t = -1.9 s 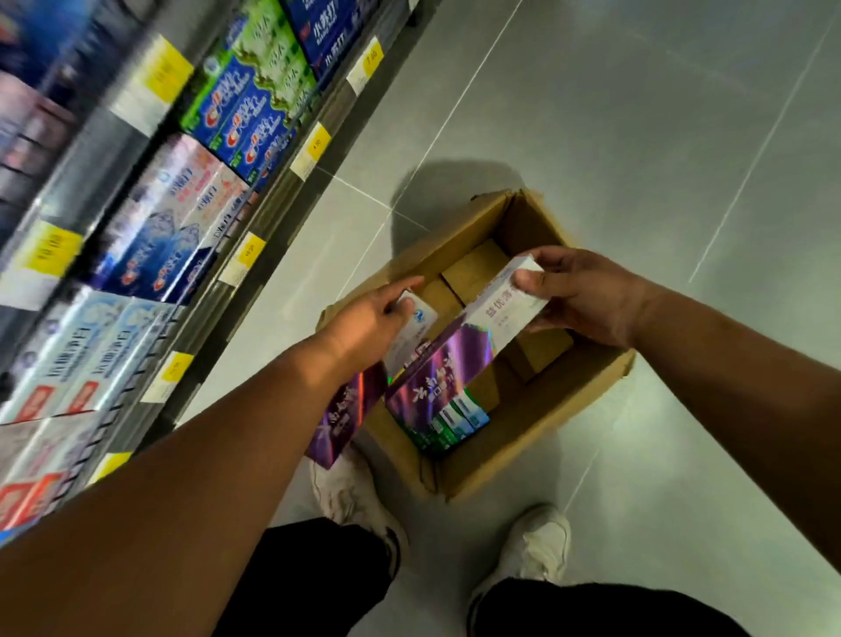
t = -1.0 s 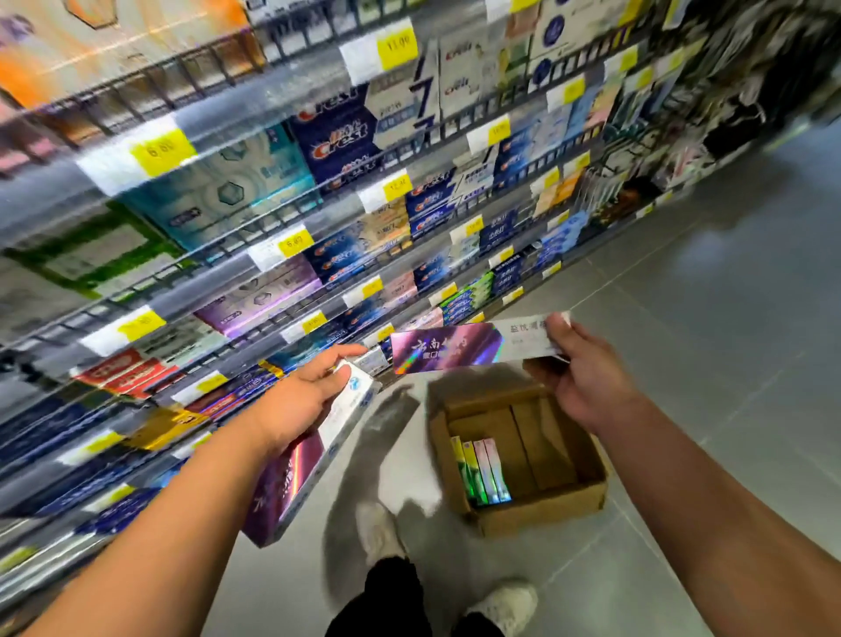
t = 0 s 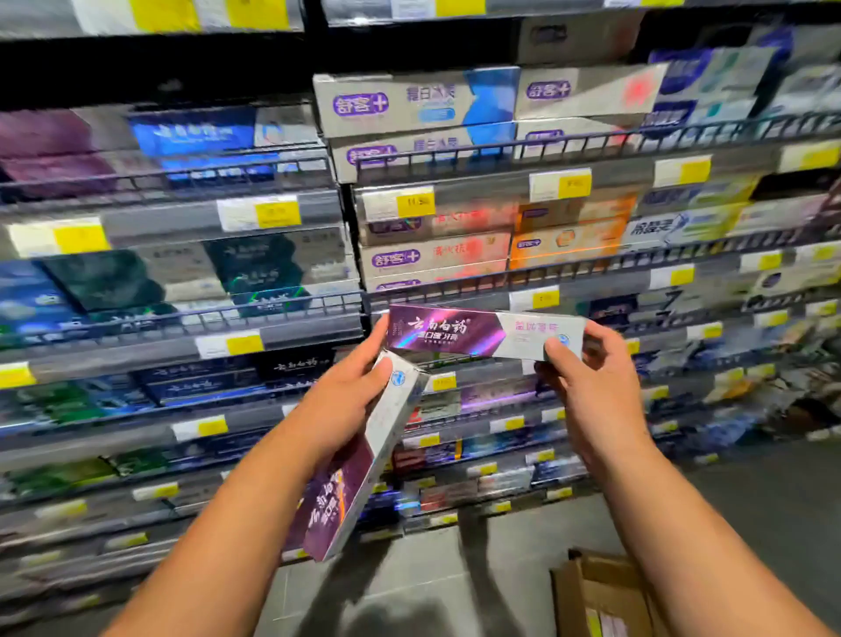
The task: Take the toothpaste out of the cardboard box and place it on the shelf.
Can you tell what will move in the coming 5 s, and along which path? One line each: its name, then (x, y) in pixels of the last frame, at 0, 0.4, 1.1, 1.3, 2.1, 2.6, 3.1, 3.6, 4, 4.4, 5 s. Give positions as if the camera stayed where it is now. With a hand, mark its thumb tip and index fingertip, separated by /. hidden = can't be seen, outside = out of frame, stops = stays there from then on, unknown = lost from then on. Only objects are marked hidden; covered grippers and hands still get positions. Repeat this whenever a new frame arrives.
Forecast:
purple and silver toothpaste box: (484, 334) (272, 316) outside outside outside outside outside stops
purple and silver toothpaste box: (360, 454) (150, 509) outside outside outside outside outside outside outside (5, 146) outside
left hand: (393, 354)/(388, 310) (172, 353)/(148, 295) outside outside outside outside outside outside outside outside outside
right hand: (542, 335)/(562, 317) (379, 300)/(409, 265) (43, 185)/(90, 149) (24, 162)/(43, 116) (84, 165)/(100, 151) outside/(6, 151) outside (39, 134)/(65, 113) (77, 138)/(85, 102) (104, 163)/(96, 115) (98, 188)/(108, 133)

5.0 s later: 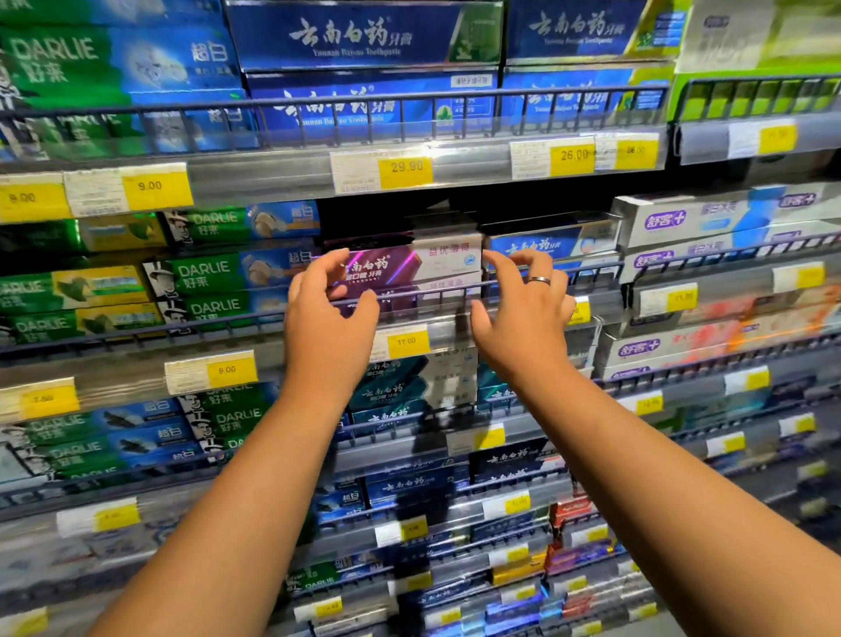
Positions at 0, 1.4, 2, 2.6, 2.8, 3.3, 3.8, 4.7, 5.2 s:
left hand: (378, 296)/(358, 253) outside outside outside outside outside outside outside outside
right hand: (482, 302)/(495, 255) outside outside outside outside outside outside outside outside

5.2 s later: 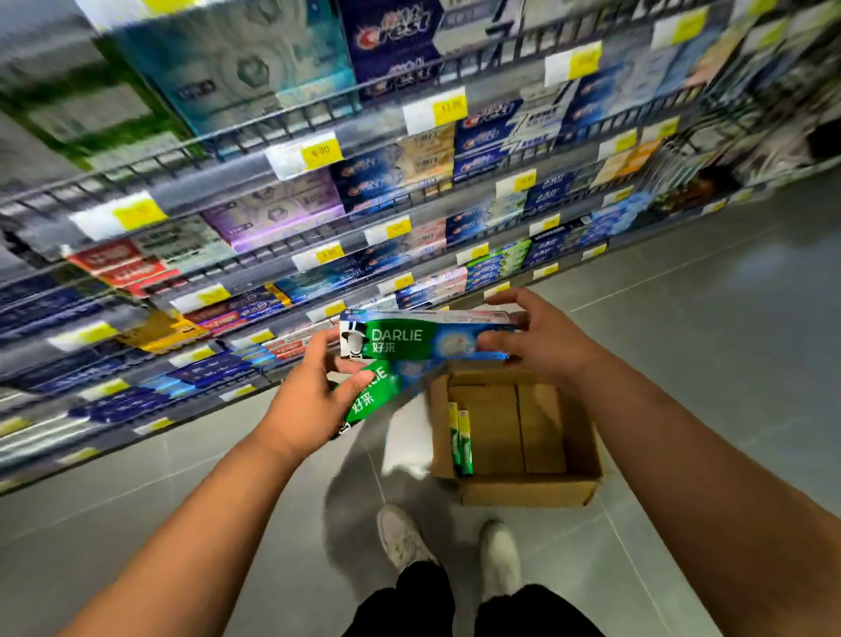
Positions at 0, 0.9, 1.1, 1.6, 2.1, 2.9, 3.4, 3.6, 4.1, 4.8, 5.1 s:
green and blue Darlie toothpaste box: (427, 336) outside hidden hidden hidden hidden hidden hidden hidden hidden hidden
green and blue Darlie toothpaste box: (388, 382) outside outside hidden hidden hidden hidden hidden hidden hidden hidden
left hand: (366, 377)/(346, 336) outside unknown
right hand: (476, 341)/(479, 304) outside unknown

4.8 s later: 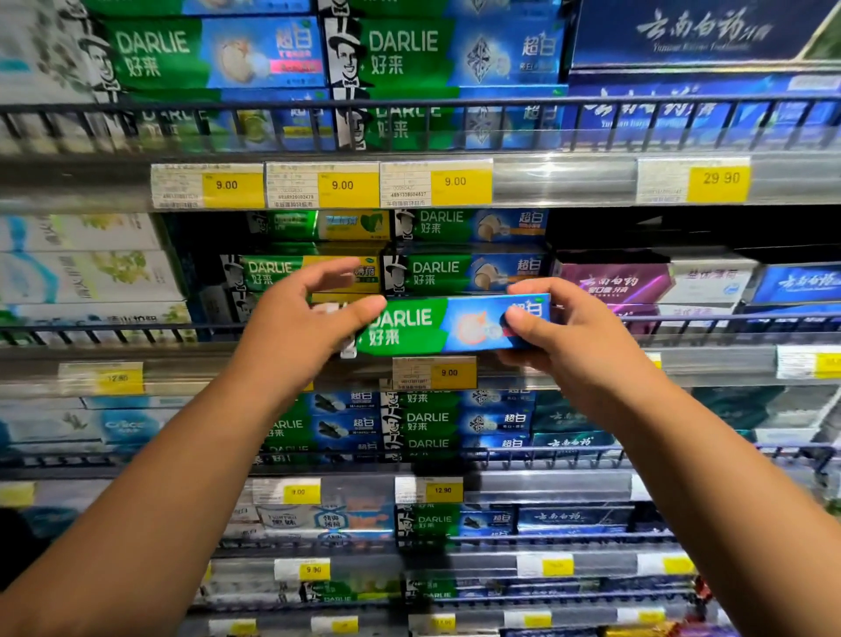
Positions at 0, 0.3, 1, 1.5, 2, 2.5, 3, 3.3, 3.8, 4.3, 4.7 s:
green and blue Darlie toothpaste box: (447, 326) (454, 274) (447, 285) (459, 287) (459, 287) hidden hidden hidden hidden hidden hidden
left hand: (377, 301)/(365, 258) (366, 279)/(354, 245) (382, 292)/(355, 258) (383, 289)/(358, 252) (647, 380)/(647, 320) outside unknown
right hand: (509, 308)/(510, 291) (519, 262)/(526, 227) (519, 292)/(507, 261) (532, 307)/(527, 251) (704, 395)/(728, 325) outside unknown

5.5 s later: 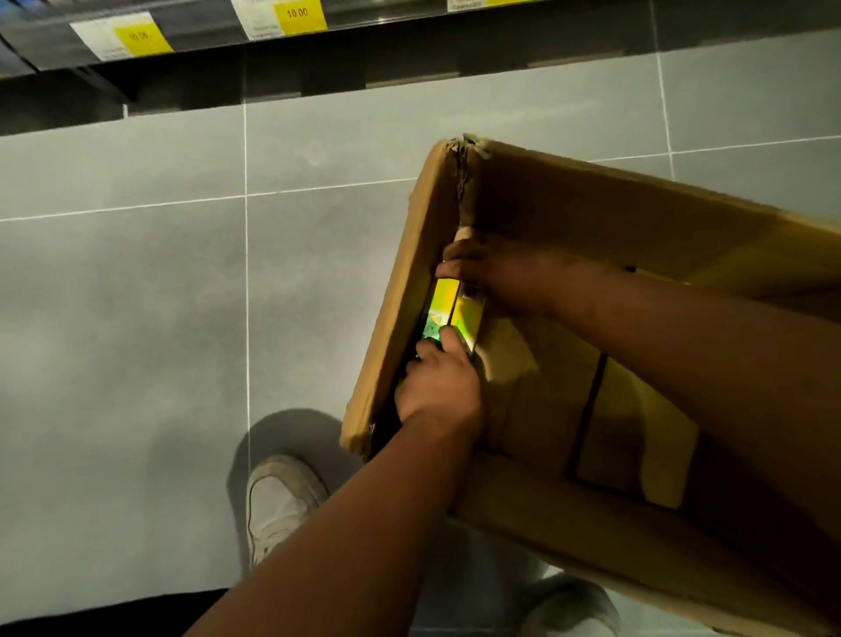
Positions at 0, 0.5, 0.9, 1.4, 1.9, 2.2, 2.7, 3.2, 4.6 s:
green and yellow Darlie toothpaste box: (439, 315) (438, 318) (455, 321) (558, 288) hidden hidden hidden hidden hidden
green and yellow Darlie toothpaste box: (465, 319) (494, 359) (513, 366) (550, 415) hidden hidden hidden hidden hidden
left hand: (454, 369)/(442, 335) (462, 383)/(448, 361) (485, 395)/(467, 355) (522, 425)/(522, 348) unknown
right hand: (485, 304)/(447, 274) (481, 288)/(452, 278) (482, 288)/(484, 286) (626, 289)/(632, 272) unknown

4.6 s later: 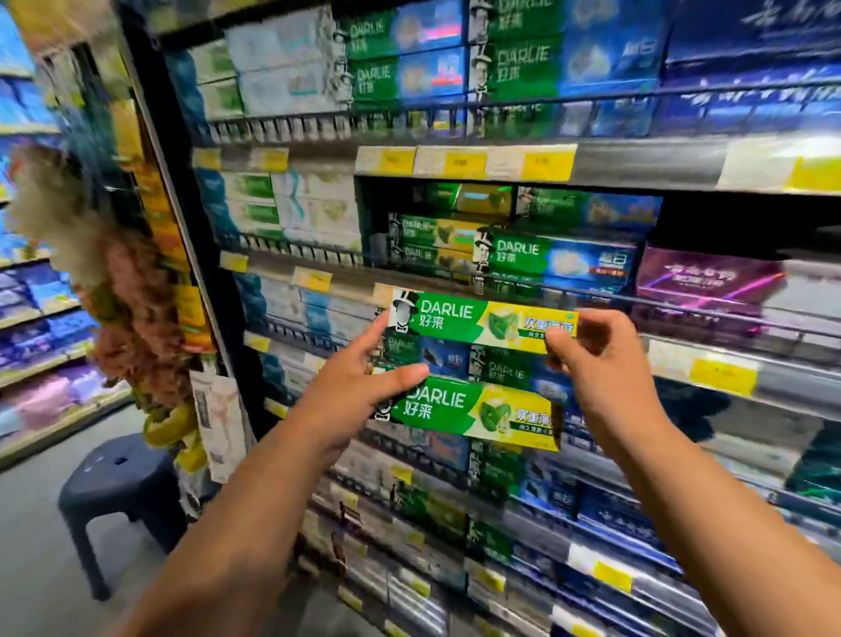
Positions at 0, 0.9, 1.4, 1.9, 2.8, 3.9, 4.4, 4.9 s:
green and yellow Darlie toothpaste box: (482, 322) (364, 222) (378, 243) (350, 233) stops
green and yellow Darlie toothpaste box: (467, 408) (340, 277) (344, 286) (306, 237) (352, 210) (371, 219) stops
left hand: (424, 366)/(387, 307) (357, 261)/(348, 226) (366, 269)/(366, 241) (330, 240)/(342, 235) (361, 231)/(355, 206) (386, 243)/(394, 211) (410, 245)/(415, 201) (490, 244)/(499, 212)
right hand: (548, 328)/(568, 316) (439, 244)/(443, 214) (449, 256)/(452, 238) (379, 254)/(406, 244) (437, 229)/(452, 210) (461, 241)/(460, 213) (478, 247)/(485, 201) (571, 258)/(567, 226)

